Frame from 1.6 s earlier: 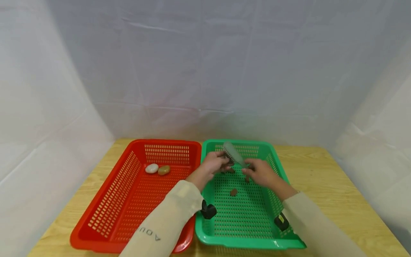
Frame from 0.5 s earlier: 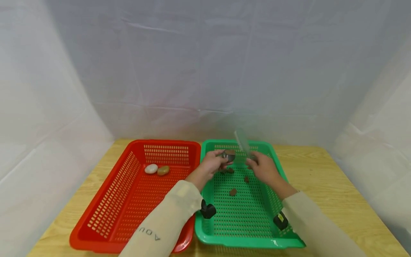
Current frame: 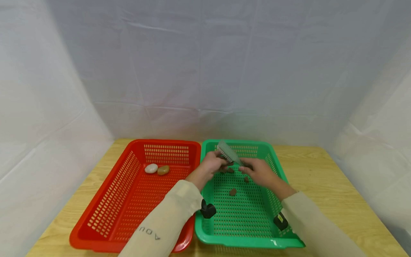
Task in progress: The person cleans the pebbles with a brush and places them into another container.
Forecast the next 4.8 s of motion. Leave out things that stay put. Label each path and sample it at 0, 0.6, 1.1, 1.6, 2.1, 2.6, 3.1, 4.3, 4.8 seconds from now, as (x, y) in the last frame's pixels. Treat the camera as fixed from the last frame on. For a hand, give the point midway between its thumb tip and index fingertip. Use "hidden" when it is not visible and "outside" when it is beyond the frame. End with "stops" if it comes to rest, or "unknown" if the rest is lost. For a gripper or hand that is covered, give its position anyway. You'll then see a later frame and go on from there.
gray-green scrub brush: (231, 154) (234, 157) (235, 157) (248, 150) (244, 145) (231, 155) (232, 157) (236, 148) (231, 154)
right hand: (232, 162) (233, 166) (235, 166) (244, 159) (240, 155) (231, 164) (232, 167) (235, 158) (231, 163)

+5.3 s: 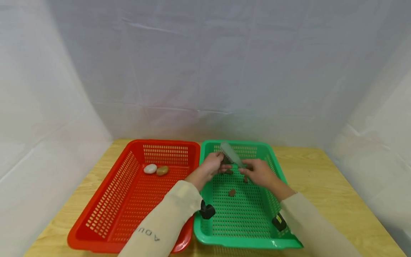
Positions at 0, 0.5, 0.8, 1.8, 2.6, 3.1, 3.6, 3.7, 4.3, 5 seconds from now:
gray-green scrub brush: (234, 156) (243, 151) (241, 150) (232, 157) (239, 151) (229, 154) (229, 156) (230, 157) (243, 149) (230, 153)
right hand: (232, 165) (239, 162) (238, 159) (232, 166) (236, 160) (229, 163) (229, 166) (230, 166) (240, 159) (231, 162)

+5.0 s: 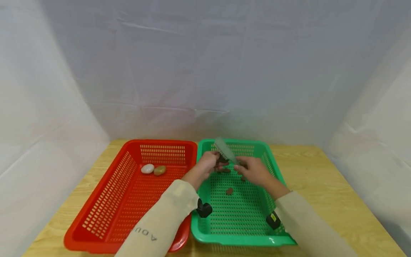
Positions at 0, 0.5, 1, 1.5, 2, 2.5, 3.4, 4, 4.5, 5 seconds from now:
gray-green scrub brush: (227, 152) (227, 155) (233, 154) (239, 149) (226, 152) (225, 154) (238, 151) (235, 145) (224, 154) (230, 155)

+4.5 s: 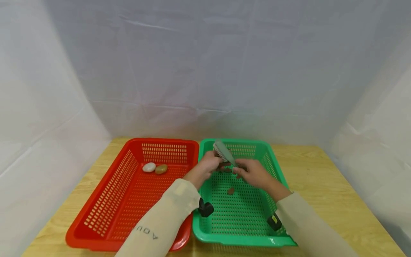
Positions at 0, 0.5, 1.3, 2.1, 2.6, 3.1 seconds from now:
gray-green scrub brush: (226, 154) (231, 155) (243, 147) (226, 154) (231, 154) (242, 150)
dark gray pebble: (223, 161) (226, 157) (226, 155) (222, 160) (224, 156) (215, 142)
left hand: (221, 155) (220, 151) (219, 150) (218, 156) (220, 153) (211, 138)
right hand: (226, 165) (230, 166) (239, 157) (227, 167) (231, 167) (239, 160)

